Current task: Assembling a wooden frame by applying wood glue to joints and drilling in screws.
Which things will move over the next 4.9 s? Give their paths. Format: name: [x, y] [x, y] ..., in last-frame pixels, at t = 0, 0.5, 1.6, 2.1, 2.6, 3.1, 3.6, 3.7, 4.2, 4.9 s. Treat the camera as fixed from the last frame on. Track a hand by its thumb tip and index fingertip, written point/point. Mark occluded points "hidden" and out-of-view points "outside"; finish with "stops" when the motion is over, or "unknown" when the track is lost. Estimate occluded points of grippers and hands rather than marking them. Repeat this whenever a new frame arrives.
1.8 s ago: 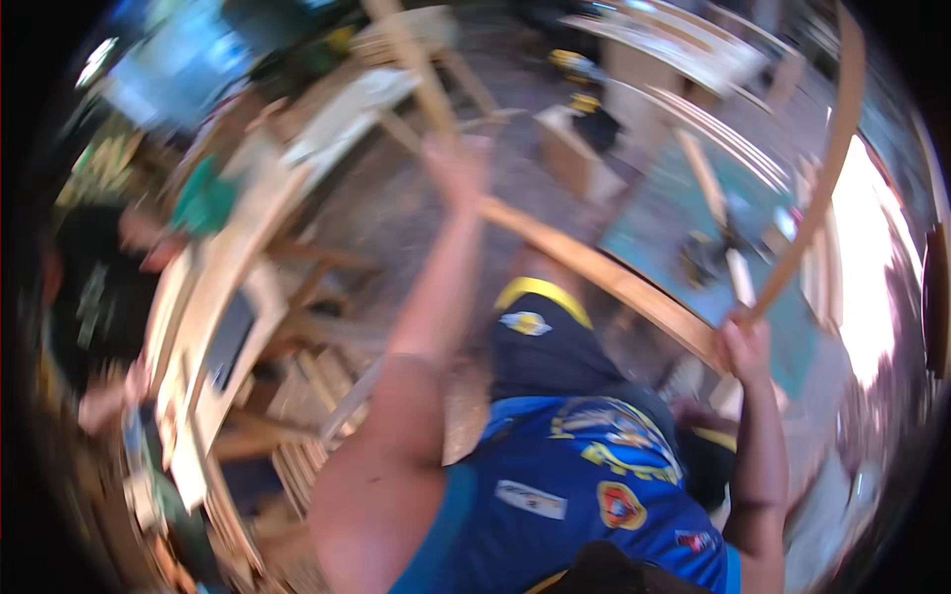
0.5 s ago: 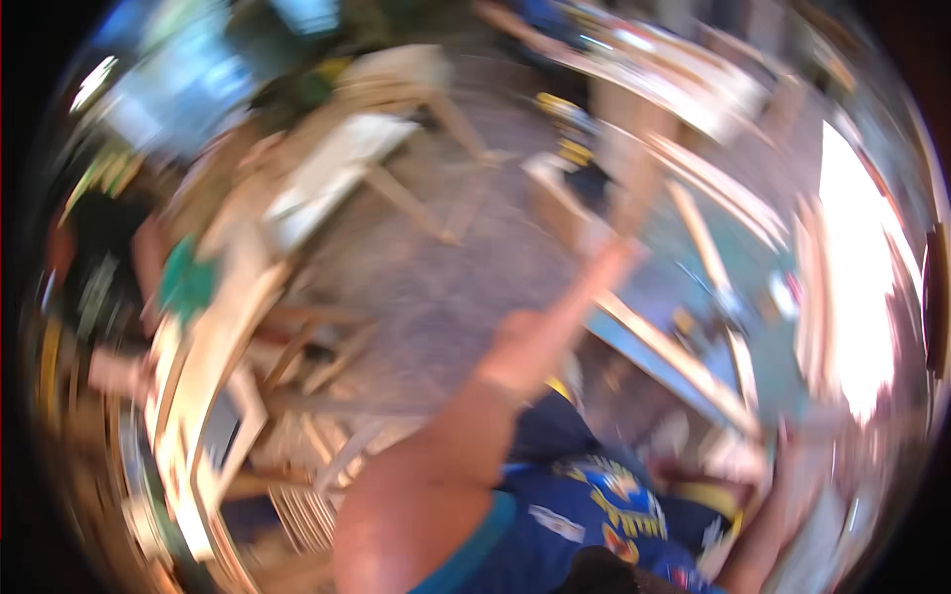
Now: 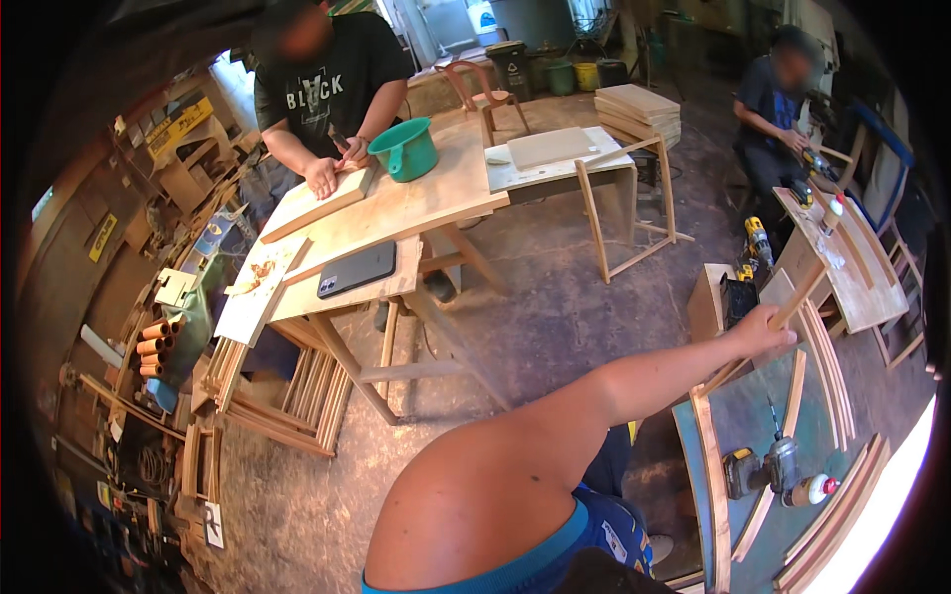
U-shaped wooden frame: [715, 487] [712, 483] [748, 494] [751, 476] [708, 492] [721, 486] [722, 478] stops
glue bottle with red cap: [808, 492] [808, 492] [815, 487] [816, 473] [859, 408] [908, 241] [904, 246] [903, 250] [905, 258] [904, 263]
left hand: [791, 341]/[779, 339] [829, 300]/[821, 291] [819, 283]/[804, 295] [821, 297]/[807, 307] [829, 300]/[830, 297] [823, 299]/[811, 306] [825, 303]/[819, 308] stops
right hand: [737, 569]/[740, 569] [749, 529]/[763, 527] [791, 480]/[792, 475] [809, 490]/[823, 484] unknown

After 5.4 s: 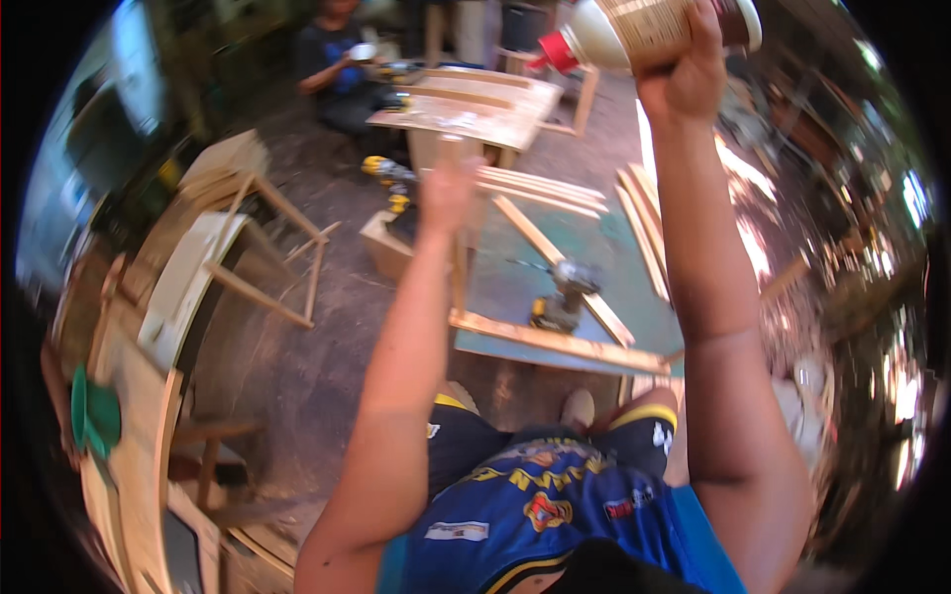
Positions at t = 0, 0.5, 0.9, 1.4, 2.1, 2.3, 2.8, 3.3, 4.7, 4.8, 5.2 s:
U-shaped wooden frame: [560, 343] [594, 347] [600, 347] [599, 346] [599, 347] [600, 347] [584, 342] [595, 343] [554, 338] stops
glue bottle with red cap: [654, 30] [876, 260] [861, 257] [858, 260] [859, 261] [858, 264] [851, 269] [855, 261] [540, 74] [540, 72] [597, 52]
left hand: [474, 163]/[474, 171] [458, 156]/[449, 174] [451, 155]/[445, 174] [450, 155]/[446, 172] [450, 155]/[443, 174] [451, 155]/[445, 174] [463, 159]/[455, 176] [454, 156]/[449, 175] [477, 163]/[478, 172] [477, 163]/[477, 172] [469, 167]/[467, 180]
right hand: [704, 10]/outside [893, 255]/[898, 244] [877, 253]/[883, 248] [876, 258]/[882, 252] [880, 262]/[884, 257] [881, 266]/[883, 261] [877, 273]/[872, 259] [882, 264]/[878, 254] [566, 47]/[567, 40] [563, 45]/[567, 37] [652, 29]/[639, 18]

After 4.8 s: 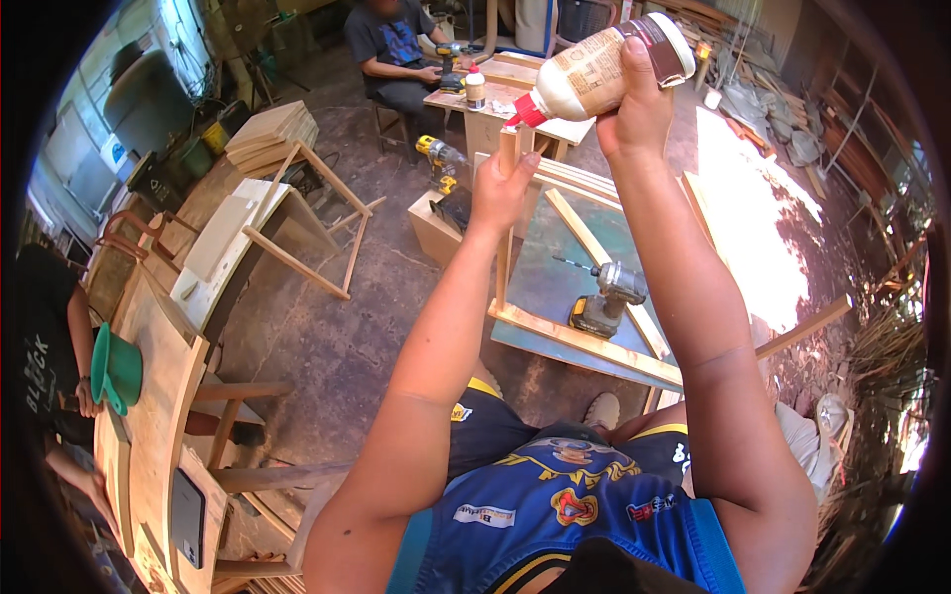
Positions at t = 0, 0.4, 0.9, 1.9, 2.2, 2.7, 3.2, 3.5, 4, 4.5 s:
U-shaped wooden frame: [591, 345] [596, 347] [628, 355] [633, 356] [632, 356] [629, 357] [611, 347] [604, 346] [592, 339] [591, 346]
glue bottle with red cap: [606, 70] [670, 57] [911, 315] [901, 320] [900, 322] [900, 326] [892, 251] [740, 200] [706, 287] [671, 286]
left hand: [534, 156]/[533, 165] [524, 159]/[521, 172] [515, 149]/[505, 164] [512, 147]/[501, 165] [512, 147]/[503, 165] [513, 148]/[503, 167] [519, 157]/[512, 168] [528, 185]/[519, 186] [482, 228]/[507, 216] [478, 231]/[479, 234]
right hand: [633, 44]/[636, 35] [725, 39]/[711, 25] [927, 311]/[930, 306] [916, 316]/[918, 314] [915, 318]/[918, 316] [919, 328]/[919, 318] [919, 250]/[917, 230] [727, 225]/[746, 184] [684, 307]/[676, 285] [661, 305]/[667, 298]

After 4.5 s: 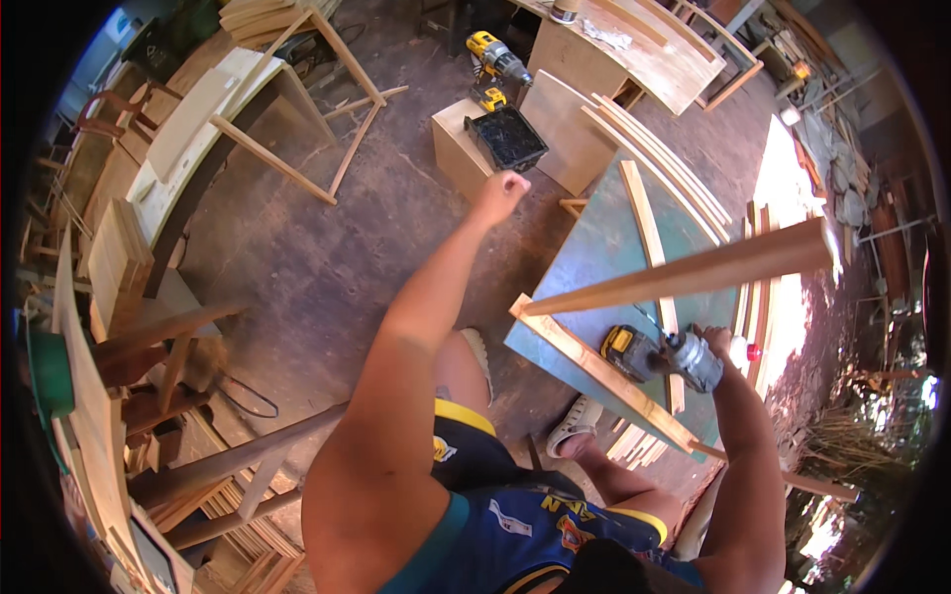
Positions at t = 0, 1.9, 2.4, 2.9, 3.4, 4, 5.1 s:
U-shaped wooden frame: [609, 377] [609, 377] [609, 377] [619, 376] [620, 374] [632, 356] [626, 346]
curved wooden slat: [658, 267] [742, 344] [752, 479] [626, 452] [606, 388] [606, 371] [599, 358]
left hand: [524, 185]/[524, 187] [490, 117]/[488, 117] [540, 205]/[556, 216] [570, 210]/[582, 220] [561, 216]/[569, 225] [577, 209]/[580, 209] [446, 246]/[456, 236]
right hand: [690, 338]/[697, 330] [742, 376]/[761, 353] [698, 548]/[713, 522] [639, 494]/[654, 474] [622, 429]/[638, 406] [623, 412]/[640, 388] [617, 396]/[630, 376]

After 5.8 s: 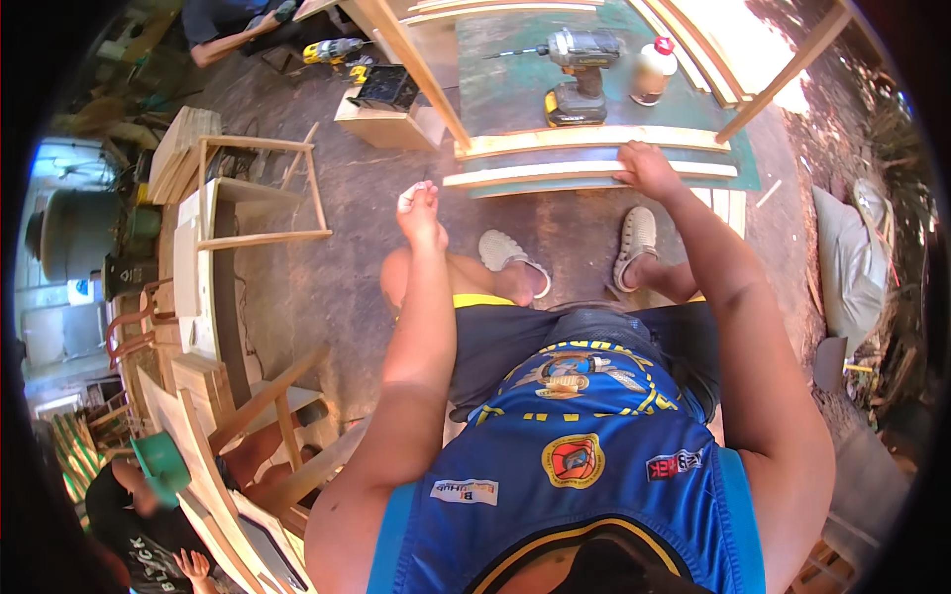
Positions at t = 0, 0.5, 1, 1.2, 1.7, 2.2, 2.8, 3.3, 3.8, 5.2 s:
gray cordless drill: [580, 71] [580, 71] [580, 71] [580, 71] [580, 71] [583, 70] [642, 162] [625, 179] [620, 192] [506, 133]
small black screw: hidden [441, 168] hidden hidden hidden [467, 179] [518, 168] [523, 173] [550, 166] [509, 162]
left hand: [420, 185]/[420, 184] [435, 182]/[430, 180] [442, 183]/[440, 173] [442, 180]/[444, 175] [470, 168]/[471, 161] [480, 174]/[484, 168] [518, 176]/[520, 169] [512, 183]/[518, 176] [519, 191]/[523, 184] [477, 182]/[490, 163]
right hand: [620, 173]/[624, 161] [617, 188]/[624, 168] [624, 181]/[630, 167] [642, 167]/[645, 162] [656, 124]/[677, 114] [561, 85]/[562, 66] [628, 171]/[625, 146] [618, 190]/[615, 163] [623, 193]/[604, 162] [523, 149]/[534, 145]

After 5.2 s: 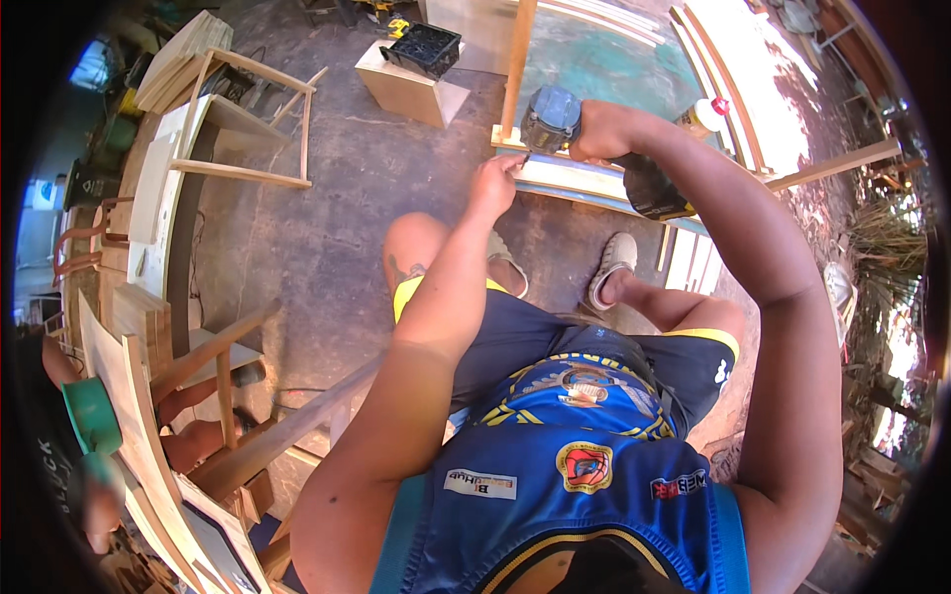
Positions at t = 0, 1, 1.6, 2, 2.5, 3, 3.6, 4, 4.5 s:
curved wooden slat: [609, 184] [617, 188] [617, 190] [615, 191] [595, 191] [608, 197] [603, 195] [580, 188] [578, 193]
gray cordless drill: [582, 137] [579, 130] [581, 133] [580, 136] [536, 128] [537, 126] [546, 130] [649, 146] [637, 82]
small black screw: [525, 160] [522, 163] [522, 165] [519, 166] hidden hidden hidden [473, 162] [473, 162]
left hand: [503, 172]/[520, 157] [513, 182]/[512, 157] [514, 183]/[514, 158] [509, 182]/[510, 156] [478, 164]/[476, 161] [485, 162]/[485, 168] [485, 157]/[489, 165] [467, 153]/[471, 162] [432, 75]/[429, 76]
right hand: [579, 155]/[588, 155] [570, 147]/[582, 146] [572, 150]/[579, 149] [574, 154]/[581, 152] [526, 145]/[534, 140] [526, 145]/[534, 141] [534, 150]/[537, 143] [631, 165]/[624, 131] [621, 73]/[629, 67]

